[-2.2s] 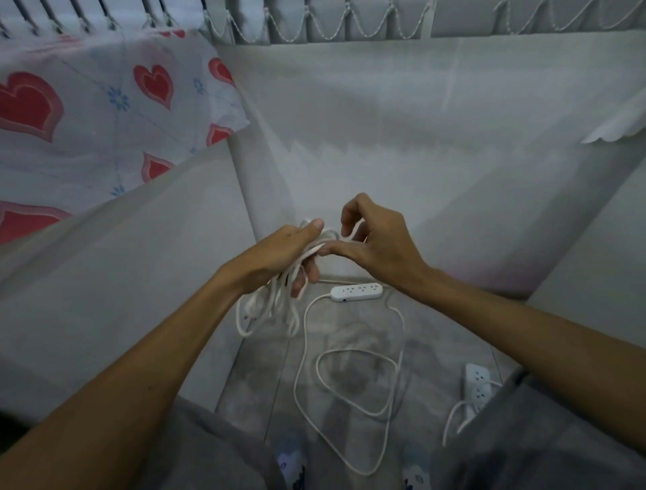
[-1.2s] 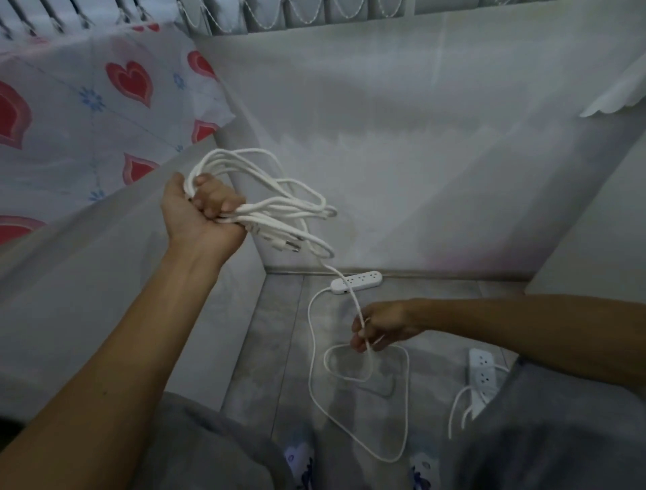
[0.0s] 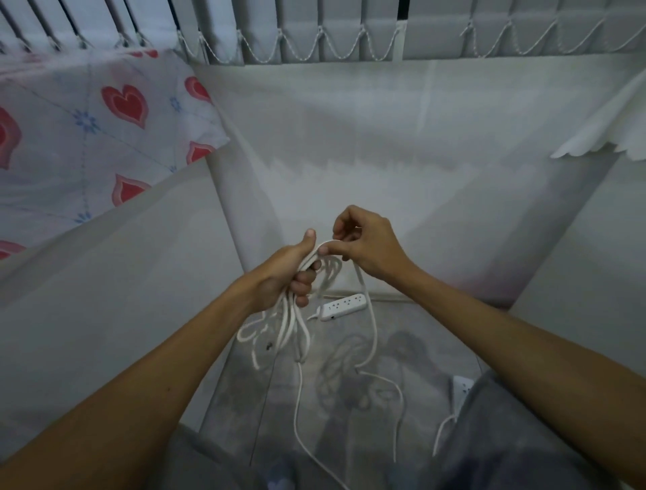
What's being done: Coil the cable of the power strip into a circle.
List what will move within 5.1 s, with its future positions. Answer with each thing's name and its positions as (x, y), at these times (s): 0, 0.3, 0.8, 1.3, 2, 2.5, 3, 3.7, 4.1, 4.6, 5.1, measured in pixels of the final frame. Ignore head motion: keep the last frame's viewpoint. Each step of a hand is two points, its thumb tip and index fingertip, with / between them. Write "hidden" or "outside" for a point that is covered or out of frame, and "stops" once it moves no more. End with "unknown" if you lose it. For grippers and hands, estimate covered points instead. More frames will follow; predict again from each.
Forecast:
white rounded power strip with long cable: (293, 308) (291, 319) (315, 305) (341, 301) (338, 298) (323, 276) (316, 260) (310, 237) (340, 256) (344, 261) (353, 261)
left hand: (316, 228)/(315, 266) (316, 231)/(305, 262) (286, 205)/(287, 234) (312, 270)/(296, 276) (347, 293)/(340, 291) (278, 253)/(284, 265) (252, 241)/(276, 250) (273, 246)/(287, 247) (321, 236)/(283, 267) (353, 294)/(336, 255) (340, 283)/(335, 276)
right hand: (319, 251)/(338, 235) (317, 236)/(323, 239) (329, 279)/(326, 279) (341, 251)/(359, 254) (327, 232)/(308, 258) (376, 196)/(320, 235) (324, 222)/(322, 215) (308, 213)/(302, 207) (357, 210)/(369, 213) (370, 212)/(389, 221) (368, 226)/(378, 236)

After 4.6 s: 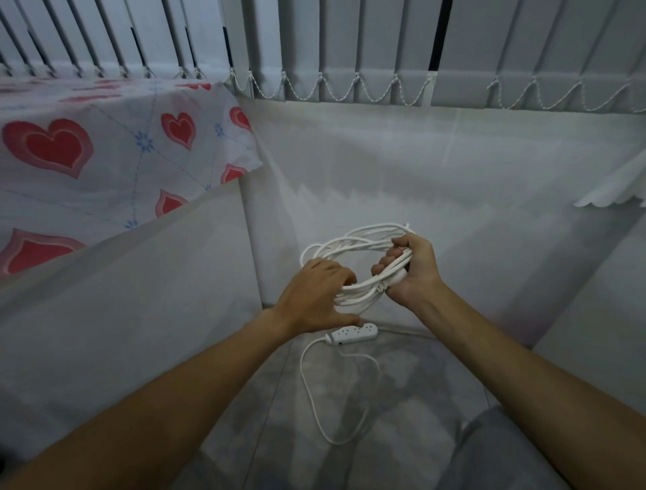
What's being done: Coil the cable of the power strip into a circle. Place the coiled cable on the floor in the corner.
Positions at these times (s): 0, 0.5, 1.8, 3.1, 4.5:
white rounded power strip with long cable: (360, 288) (368, 289) (357, 312) (349, 339) (341, 382)
left hand: (366, 321)/(352, 281) (354, 309)/(350, 302) (333, 301)/(324, 279) (338, 315)/(330, 322) (331, 357)/(332, 358)
right hand: (389, 243)/(407, 254) (385, 256)/(395, 268) (388, 267)/(398, 276) (352, 407)/(347, 389) (379, 402)/(374, 403)

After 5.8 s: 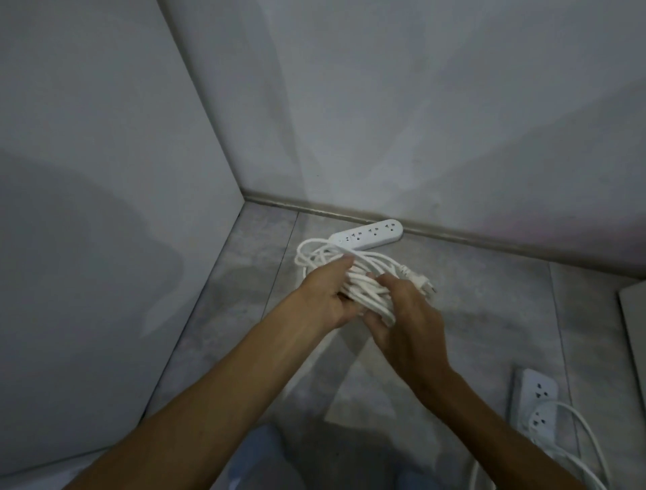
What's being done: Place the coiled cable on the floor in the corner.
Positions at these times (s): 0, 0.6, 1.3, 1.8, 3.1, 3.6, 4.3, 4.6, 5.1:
white rounded power strip with long cable: (363, 281) (379, 272) (395, 310) (351, 318) (315, 271) (285, 225) (267, 229) (272, 229) (274, 232)
left hand: (362, 259)/(373, 266) (357, 333)/(320, 313) (310, 322)/(305, 281) (307, 284)/(304, 264) (287, 264)/(282, 230) (269, 261)/(250, 242) (270, 263)/(235, 244) (273, 266)/(232, 243) (287, 268)/(236, 250)
right hand: (367, 315)/(378, 277) (420, 267)/(423, 254) (430, 287)/(432, 292) (325, 268)/(312, 267) (322, 260)/(347, 243) (292, 239)/(313, 231) (279, 229)/(284, 202) (269, 234)/(287, 201) (277, 232)/(282, 202)

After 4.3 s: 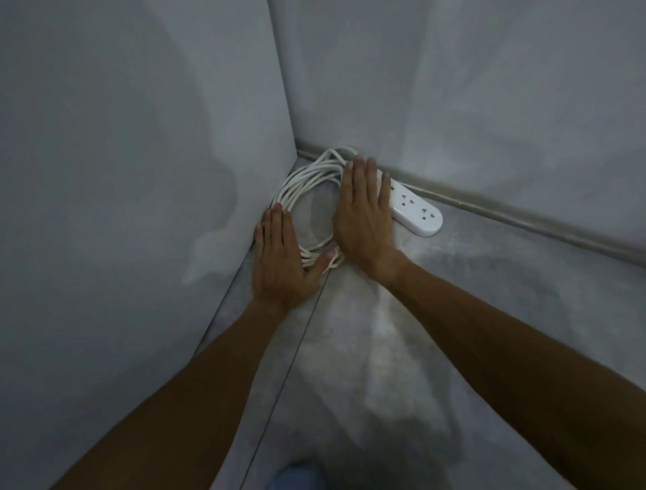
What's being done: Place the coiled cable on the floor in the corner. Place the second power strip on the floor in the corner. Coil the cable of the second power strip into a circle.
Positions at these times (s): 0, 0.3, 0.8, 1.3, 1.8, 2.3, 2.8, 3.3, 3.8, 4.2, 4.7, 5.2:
white rounded power strip with long cable: (323, 197) (328, 198) (331, 201) (352, 220) stops
left hand: (328, 248)/(283, 215) (331, 251)/(280, 213) (349, 257)/(284, 224) (378, 261)/(318, 214) (524, 436)/(488, 354) (629, 466)/(580, 379) (595, 440)/(584, 371) (632, 449)/(600, 357) (638, 328)/(628, 262) (581, 374)/(576, 325) outside unknown
right hand: (344, 201)/(355, 165) (331, 207)/(358, 163) (341, 205)/(350, 164) (374, 206)/(391, 150) outside outside (618, 398)/outside (624, 396)/outside outside outside outside unknown

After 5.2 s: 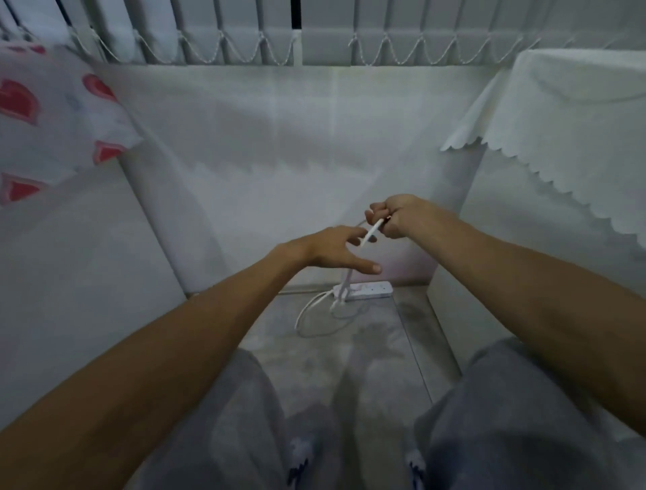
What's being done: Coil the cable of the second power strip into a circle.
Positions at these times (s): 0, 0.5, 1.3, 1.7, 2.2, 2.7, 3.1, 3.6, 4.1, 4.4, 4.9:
white power strip with round button and short cable: (351, 283) (369, 287) (376, 279) (365, 279) (360, 292) (356, 296) (343, 299) (345, 305) (356, 317) (349, 318) (363, 316)
left hand: (380, 269)/(374, 248) (303, 250)/(283, 263) (243, 161)/(246, 167) (278, 197)/(286, 189) (319, 265)/(319, 271) (347, 269)/(334, 274) (329, 296)/(315, 298) (330, 277)/(348, 297) (335, 296)/(345, 317) (330, 297)/(349, 320) (321, 304)/(323, 321)
right hand: (379, 215)/(375, 208) (428, 229)/(420, 226) (377, 308)/(372, 309) (348, 262)/(346, 264) (344, 278)/(333, 268) (357, 322)/(348, 308) (346, 322)/(348, 320) (346, 323)/(336, 323) (340, 304)/(339, 316) (338, 305)/(340, 315) (357, 302)/(354, 310)

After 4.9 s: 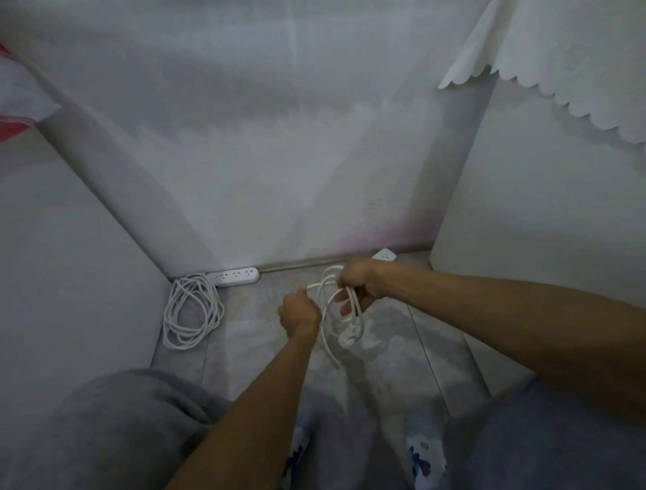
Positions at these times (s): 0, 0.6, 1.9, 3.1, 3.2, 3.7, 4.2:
white power strip with round button and short cable: (345, 303) (352, 284) (315, 225) (328, 276) (333, 275) (339, 235) (347, 226)
left hand: (304, 286)/(309, 302) (285, 263)/(295, 275) (271, 146)/(292, 168) (327, 221)/(312, 238) (327, 224)/(312, 233) (303, 163)/(292, 179) (309, 155)/(304, 174)
right hand: (341, 282)/(339, 292) (336, 234)/(333, 240) (343, 305)/(344, 305) (330, 265)/(335, 244) (330, 258)/(332, 250) (341, 291)/(338, 291) (356, 305)/(353, 300)

